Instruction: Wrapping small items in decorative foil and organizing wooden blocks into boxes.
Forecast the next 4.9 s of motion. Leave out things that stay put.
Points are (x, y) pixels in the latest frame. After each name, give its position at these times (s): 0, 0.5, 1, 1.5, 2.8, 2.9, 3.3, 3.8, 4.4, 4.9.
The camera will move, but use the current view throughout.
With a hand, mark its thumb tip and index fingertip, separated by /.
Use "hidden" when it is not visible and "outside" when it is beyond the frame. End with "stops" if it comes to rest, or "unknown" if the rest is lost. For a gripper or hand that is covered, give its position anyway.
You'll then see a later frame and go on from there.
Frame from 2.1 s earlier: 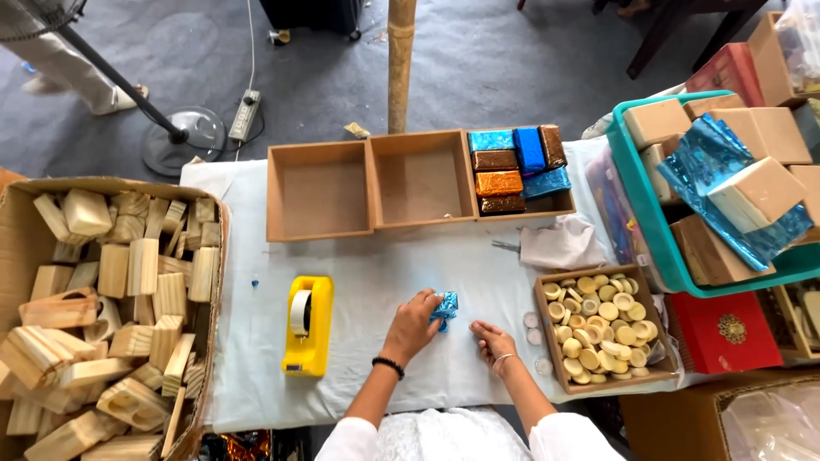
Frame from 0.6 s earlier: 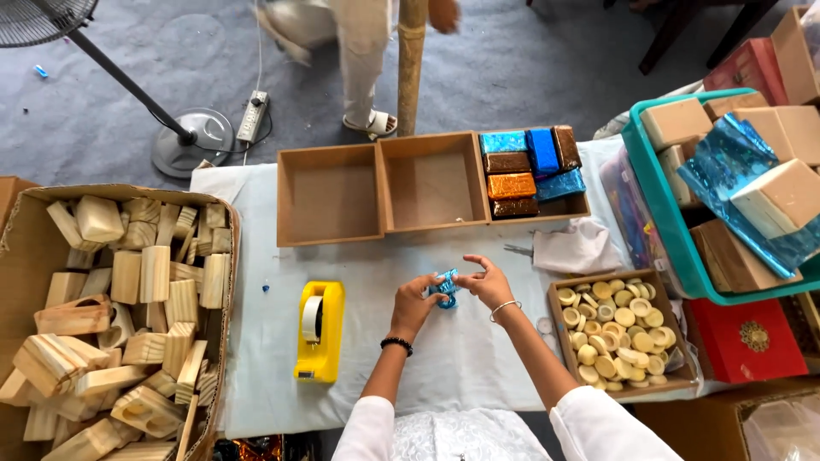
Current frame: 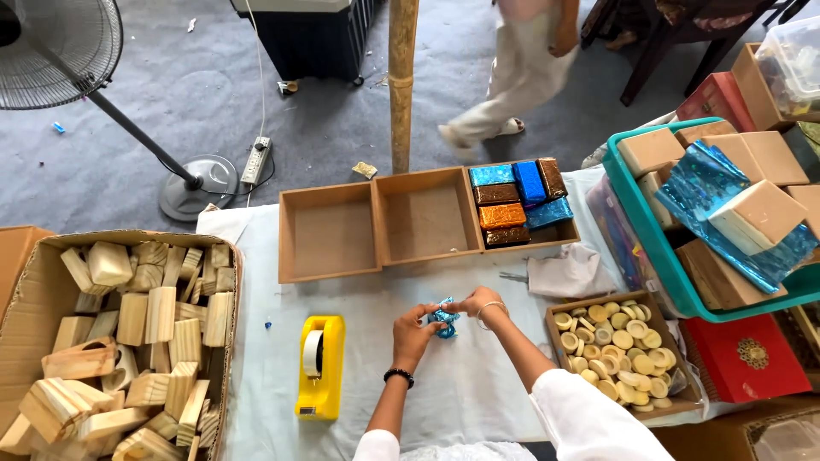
small wooden block in light blue foil: (443, 319) (439, 313) (439, 320) (443, 321) (445, 339) (445, 339) (443, 342) (454, 344) (448, 342) (447, 345)
left hand: (444, 326)/(438, 308) (428, 314)/(414, 307) (453, 346)/(420, 309) (459, 331)/(423, 298) (450, 349)/(442, 327) (447, 350)/(437, 325) (449, 354)/(439, 330) (456, 358)/(453, 351) (453, 352)/(447, 337) (437, 324)/(436, 325)
right hand: (444, 310)/(467, 311) (504, 358)/(502, 365) (511, 357)/(507, 366) (516, 355)/(512, 365) (455, 358)/(459, 349) (460, 347)/(467, 339) (453, 368)/(454, 354) (462, 365)/(468, 362) (449, 349)/(444, 317) (451, 354)/(450, 328)

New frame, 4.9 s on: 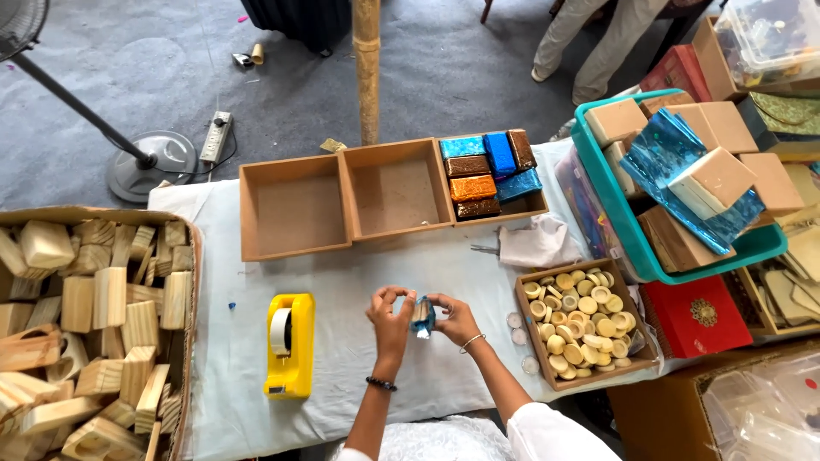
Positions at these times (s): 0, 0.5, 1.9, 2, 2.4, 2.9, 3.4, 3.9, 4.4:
left hand: (411, 294)/(410, 295) (426, 332)/(421, 323) (438, 321)/(431, 318) (438, 320)/(430, 313) (435, 321)/(426, 300) (431, 322)/(424, 301) (424, 313)/(423, 305) (415, 316)/(417, 313) (431, 335)/(418, 313)
right hand: (426, 325)/(425, 299) (427, 325)/(428, 298) (475, 322)/(476, 327) (476, 322)/(476, 327) (476, 321)/(476, 326) (475, 322)/(475, 326) (462, 332)/(466, 327) (419, 325)/(420, 301) (426, 328)/(422, 302)

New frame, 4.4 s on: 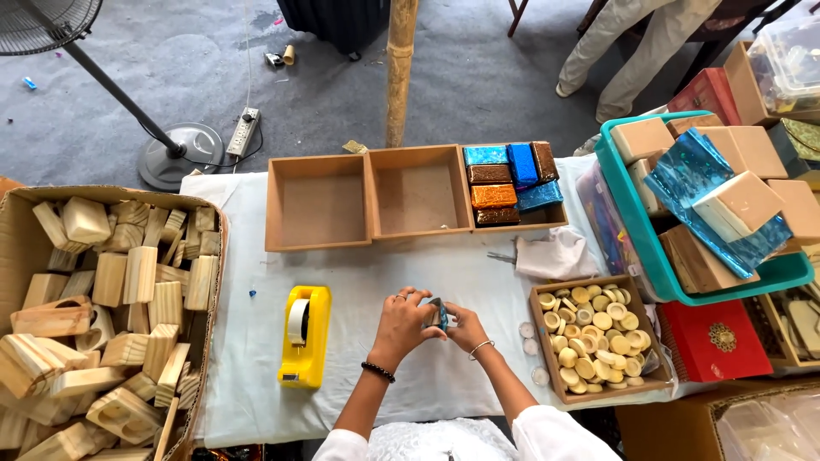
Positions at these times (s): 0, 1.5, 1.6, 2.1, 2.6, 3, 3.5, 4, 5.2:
left hand: (445, 334)/(433, 312) (440, 322)/(425, 300) (438, 319)/(424, 298) (431, 312)/(424, 299) (429, 306)/(424, 299) (429, 306)/(426, 298) (429, 305)/(429, 297) (428, 305)/(428, 297) (414, 308)/(421, 296)
right hand: (438, 329)/(435, 303) (434, 328)/(435, 301) (433, 332)/(435, 300) (435, 322)/(435, 299) (434, 308)/(433, 301) stops

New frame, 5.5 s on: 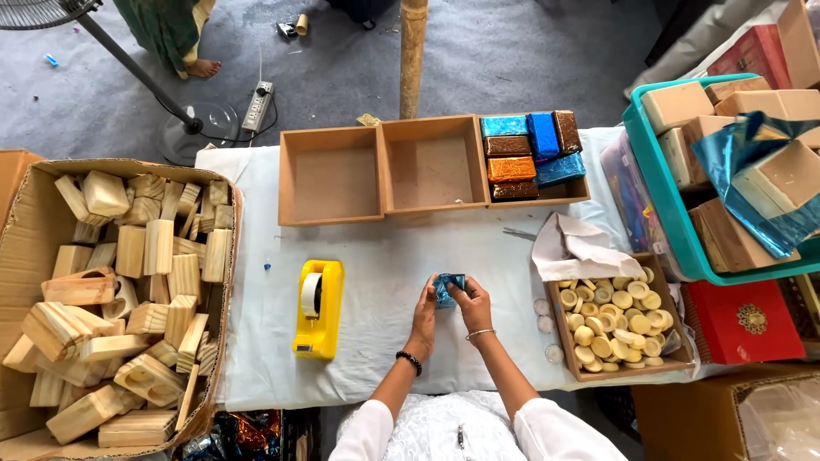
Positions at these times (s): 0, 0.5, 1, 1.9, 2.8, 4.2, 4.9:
left hand: (428, 288)/(434, 275) (442, 285)/(442, 274) (444, 284)/(444, 276) (444, 285)/(446, 280) (440, 285)/(443, 278) (451, 312)/(446, 290) (448, 303)/(445, 292)

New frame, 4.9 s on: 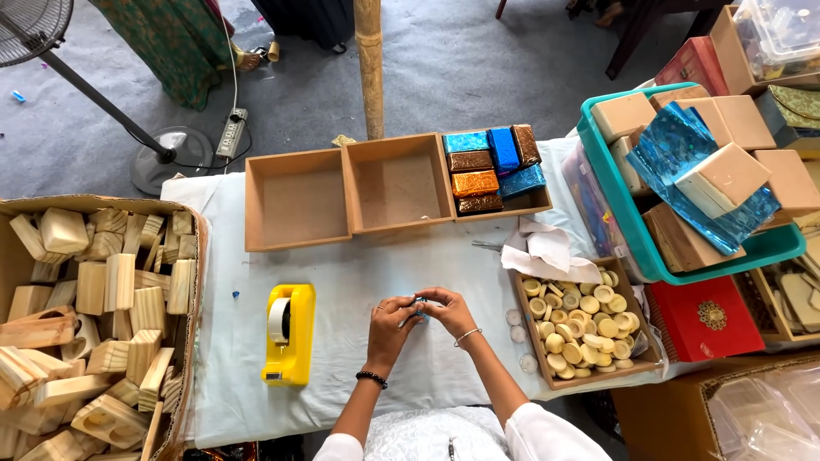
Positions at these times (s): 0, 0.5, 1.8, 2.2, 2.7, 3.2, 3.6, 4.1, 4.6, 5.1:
small wooden block in light blue foil: (416, 309) (417, 307) (423, 308) (434, 314) (417, 318) stops
left hand: (421, 318)/(418, 307) (421, 317)/(416, 306) (422, 321)/(417, 312) (436, 319)/(432, 310) (422, 332)/(423, 322) (412, 339)/(430, 322) (413, 339)/(429, 322) (414, 335)/(427, 317) stops
right hand: (420, 304)/(418, 296) (419, 309)/(416, 294) (421, 313)/(418, 299) (356, 308)/(350, 296) (280, 360)/(287, 356) (290, 364)/(292, 358) (290, 366)/(292, 363) (286, 378)/(288, 377) (296, 374)/(298, 374) (306, 381)/(308, 376)

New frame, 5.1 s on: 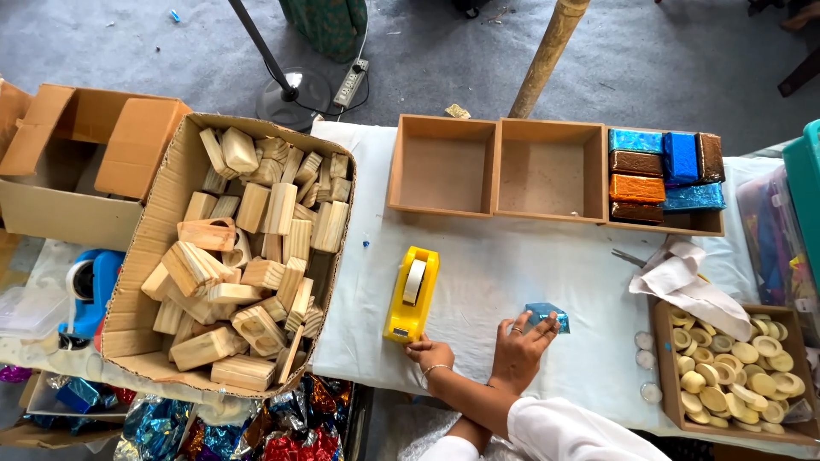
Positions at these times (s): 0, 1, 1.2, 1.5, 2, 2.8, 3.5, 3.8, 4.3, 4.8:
small wooden block in light blue foil: (547, 318) (552, 318) (553, 316) (560, 318) (561, 289) (555, 293) (562, 285) (559, 284) (576, 302) (565, 323)
left hand: (538, 337)/(557, 324) (543, 335)/(554, 315) (545, 333)/(553, 316) (553, 331)/(560, 316) (556, 302)/(563, 286) (553, 305)/(549, 267) (565, 305)/(567, 281) (565, 299)/(560, 287) (580, 316)/(572, 301) (568, 325)/(550, 317)
right hand: (407, 350)/(408, 346) (499, 344)/(491, 332) (524, 345)/(532, 303) (564, 336)/(565, 304) (596, 319)/(591, 319) (558, 296)/(588, 276) (602, 334)/(582, 340) (597, 327)/(575, 335) (605, 330)/(581, 338) (617, 331)/(586, 333)

